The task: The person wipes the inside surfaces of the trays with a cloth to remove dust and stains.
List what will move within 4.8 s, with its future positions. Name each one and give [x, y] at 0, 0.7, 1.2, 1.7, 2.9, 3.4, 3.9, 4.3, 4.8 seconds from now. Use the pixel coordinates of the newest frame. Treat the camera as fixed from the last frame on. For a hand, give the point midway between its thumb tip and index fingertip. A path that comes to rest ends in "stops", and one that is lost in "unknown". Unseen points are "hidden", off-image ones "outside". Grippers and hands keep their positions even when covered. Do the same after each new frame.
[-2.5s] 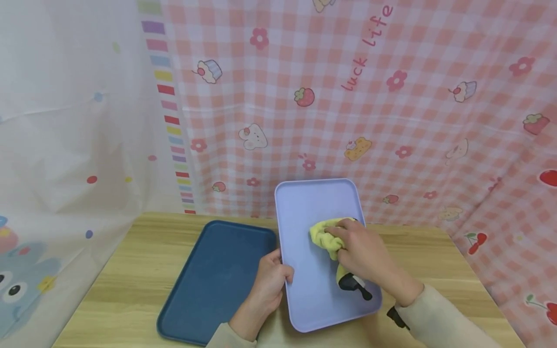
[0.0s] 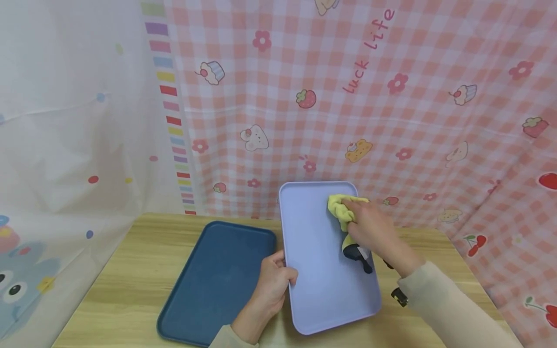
lavender tray: [329, 255] [326, 254] [324, 253] [321, 252] [320, 252] [324, 257] [331, 266] [333, 276] [335, 280]
yellow cleaning cloth with black trim: [346, 217] [351, 243] [355, 259] [362, 282] [395, 298] [413, 281] [423, 276] stops
left hand: [297, 265] [295, 263] [294, 262] [293, 260] [291, 261] [293, 261] [298, 267] [302, 273] [303, 278]
right hand: [343, 210] [347, 234] [349, 251] [354, 274] [389, 291] [403, 273] [414, 267] stops

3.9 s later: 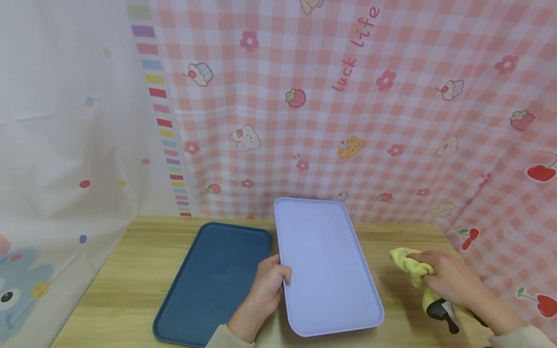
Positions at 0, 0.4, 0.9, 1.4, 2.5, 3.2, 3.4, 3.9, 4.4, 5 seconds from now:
lavender tray: [326, 264] [328, 274] [329, 277] [330, 280] stops
yellow cleaning cloth with black trim: [417, 271] [420, 271] [419, 271] [416, 274] [416, 276] [413, 276] [412, 275] [411, 275] [407, 272] [402, 272]
left hand: [293, 266] [297, 271] [298, 277] [300, 278] [293, 286] [293, 282] [293, 283] [287, 271] [253, 251] [209, 249]
right hand: [408, 263] [410, 263] [410, 264] [407, 267] [406, 269] [404, 270] [404, 269] [402, 267] [397, 265] [393, 265]

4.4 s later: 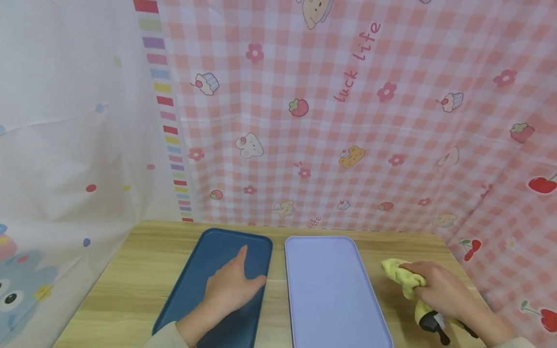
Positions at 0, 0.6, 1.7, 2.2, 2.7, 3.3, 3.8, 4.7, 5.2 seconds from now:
dark blue tray: [218, 288] [218, 288] [218, 288] [219, 288] [219, 286] [231, 278] [254, 273] [281, 269] [293, 267]
yellow cleaning cloth with black trim: [408, 281] [404, 281] [406, 281] [410, 278] [410, 276] [409, 272] [400, 256] [380, 232] [357, 222]
left hand: [254, 257] [211, 254] [185, 275] [193, 280] [193, 280] [198, 278] [220, 275] [246, 267] [258, 262]
right hand: [399, 274] [395, 274] [397, 274] [400, 272] [401, 269] [401, 264] [392, 246] [375, 225] [353, 216]

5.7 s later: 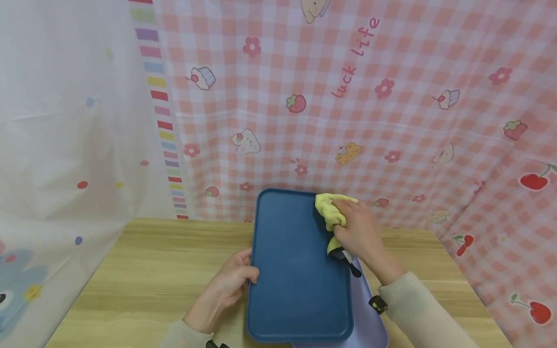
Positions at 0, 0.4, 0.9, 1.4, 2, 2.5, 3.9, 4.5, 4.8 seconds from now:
yellow cleaning cloth with black trim: [333, 216] [330, 214] [314, 209] [296, 208] [279, 212] [276, 212] [303, 220] [313, 223] [311, 226]
right hand: [331, 210] [328, 208] [313, 201] [297, 203] [279, 208] [276, 212] [301, 220] [310, 220] [309, 223]

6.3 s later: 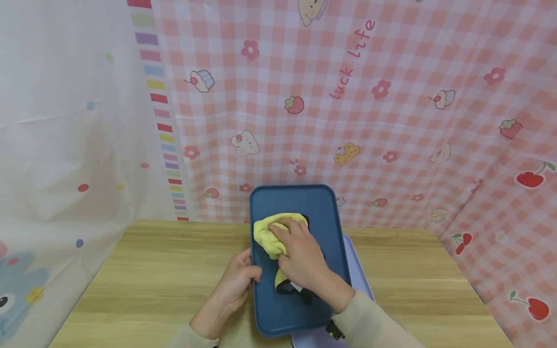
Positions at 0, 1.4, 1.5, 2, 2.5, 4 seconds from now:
yellow cleaning cloth with black trim: [276, 237] [280, 248] [283, 247] [300, 241] [311, 240] [275, 257]
right hand: [275, 237] [281, 251] [284, 251] [299, 241] [308, 238] [275, 259]

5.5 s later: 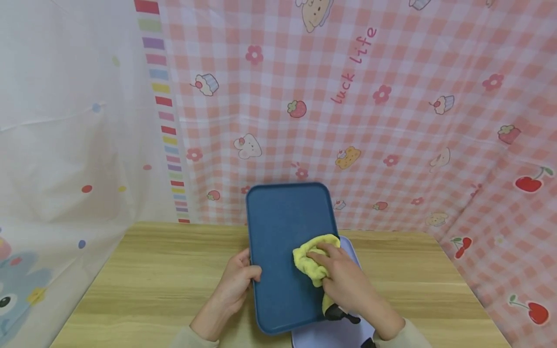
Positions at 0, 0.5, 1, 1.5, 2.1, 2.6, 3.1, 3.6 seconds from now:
yellow cleaning cloth with black trim: [315, 260] [318, 264] [306, 268] [292, 273] [280, 278] [292, 278] [309, 273] [313, 276]
right hand: [314, 261] [315, 262] [304, 268] [292, 274] [282, 281] [296, 281] [310, 275] [312, 274]

